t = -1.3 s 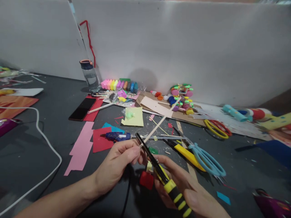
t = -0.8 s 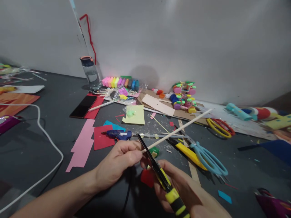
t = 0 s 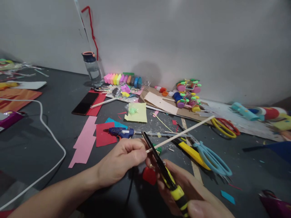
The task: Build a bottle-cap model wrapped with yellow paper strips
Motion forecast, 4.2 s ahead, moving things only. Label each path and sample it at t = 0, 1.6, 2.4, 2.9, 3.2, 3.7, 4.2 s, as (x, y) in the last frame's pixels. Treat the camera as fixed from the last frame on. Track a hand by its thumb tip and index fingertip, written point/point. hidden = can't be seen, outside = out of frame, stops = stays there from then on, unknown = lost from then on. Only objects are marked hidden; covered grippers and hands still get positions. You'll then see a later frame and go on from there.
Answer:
black and yellow cutting pliers: hidden (169, 189) (169, 190) (169, 190) (188, 181) (224, 164) (205, 170)
long wooden stick: (181, 134) (207, 146) (168, 150) (153, 148) (133, 148) (155, 168) (160, 132)
left hand: (150, 151)/(149, 170) (152, 155)/(149, 171) (180, 209)/(179, 178) (175, 195)/(173, 186) (175, 199)/(178, 175) (145, 156)/(142, 159) (143, 138)/(152, 136)

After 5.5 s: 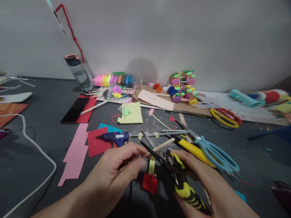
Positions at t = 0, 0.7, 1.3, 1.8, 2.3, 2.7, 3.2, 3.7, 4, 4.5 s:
black and yellow cutting pliers: (180, 179) (168, 178) (168, 179) (183, 178) (185, 164) (186, 155) (187, 146) (181, 160) (177, 171) (172, 176)
long wooden stick: (152, 151) (147, 155) (148, 158) (133, 154) (122, 153) (116, 127) (112, 109) (108, 113) stops
short wooden stick piece: hidden hidden hidden hidden hidden hidden hidden hidden (145, 142) (142, 150)
left hand: (144, 156)/(149, 166) (140, 159)/(138, 174) (139, 160)/(132, 182) (137, 149)/(139, 169) (146, 151)/(143, 152) (121, 109)/(126, 108) (119, 115)/(119, 110) (131, 115)/(127, 118) (146, 140)/(140, 144) (139, 144)/(138, 148)
right hand: (181, 182)/(170, 155) (173, 184)/(161, 161) (172, 183)/(161, 161) (177, 183)/(170, 160) unknown

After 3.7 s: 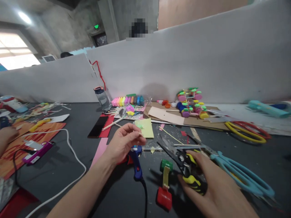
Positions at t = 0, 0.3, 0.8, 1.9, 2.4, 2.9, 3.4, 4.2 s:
black and yellow cutting pliers: (186, 168) (183, 178) (182, 185) (183, 185) (185, 184) (192, 160) (232, 155) (257, 170)
short wooden stick piece: hidden (154, 150) (152, 156) (151, 156) (152, 158) (159, 160) (162, 164) (169, 179)
left hand: (142, 130)/(139, 132) (154, 147)/(150, 152) (150, 151)/(149, 155) (148, 149)/(148, 157) (149, 150)/(149, 158) (155, 155)/(156, 157) (161, 160)/(160, 164) (165, 171)/(162, 177)
right hand: (183, 171)/(182, 156) (181, 183)/(177, 164) (180, 185)/(173, 170) (180, 185)/(179, 180) (182, 186)/(183, 186) (187, 164)/(199, 162) (217, 152)/(242, 156) (170, 183)/(171, 188)

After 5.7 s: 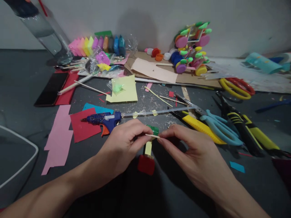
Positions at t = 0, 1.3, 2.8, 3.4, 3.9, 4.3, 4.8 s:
short wooden stick piece: (153, 136) (157, 152) hidden hidden hidden hidden hidden
yellow paper sheet: (124, 89) (124, 89) (124, 89) (124, 89) (118, 91) (127, 83) (142, 70)
small bag of green clay: (117, 87) (117, 87) (117, 87) (117, 87) (117, 87) (120, 86) (123, 84)
left hand: (151, 134)/(153, 138) (159, 151)/(163, 157) (117, 112)/(120, 116) (132, 125)/(136, 129) (130, 121)/(133, 126) (131, 120)/(134, 125) (129, 123)/(129, 119)
right hand: (159, 137)/(159, 141) (160, 156)/(157, 167) (183, 122)/(176, 121) (130, 83)/(134, 83) (128, 85)/(132, 87) unknown

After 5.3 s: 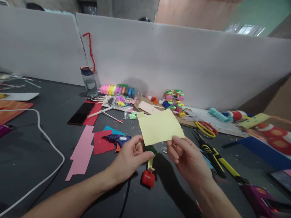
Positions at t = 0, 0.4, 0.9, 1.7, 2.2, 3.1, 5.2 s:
yellow paper sheet: (161, 127) (165, 135) (190, 190) (176, 203) (174, 200) (179, 125) hidden
left hand: (154, 150)/(149, 144) (148, 153)/(150, 152) (169, 204)/(171, 201) outside outside (151, 131)/(151, 125) unknown
right hand: (171, 136)/(171, 143) (175, 145)/(174, 152) (206, 208)/(215, 189) outside outside (186, 131)/(182, 134) unknown

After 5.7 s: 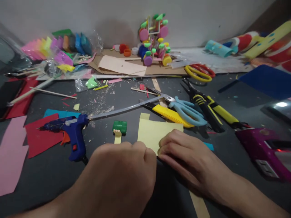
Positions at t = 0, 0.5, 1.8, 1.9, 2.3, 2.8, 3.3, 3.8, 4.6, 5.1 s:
yellow paper sheet: (159, 134) (158, 137) (152, 141) stops
right hand: (162, 154)/(163, 162) (161, 153)/(160, 158) (156, 152)/(158, 161) (156, 151)/(159, 159) (156, 151)/(160, 158) (157, 150)/(161, 160) (155, 149)/(160, 159) (154, 152)/(161, 160) (157, 153)/(159, 159) (158, 153)/(163, 161)

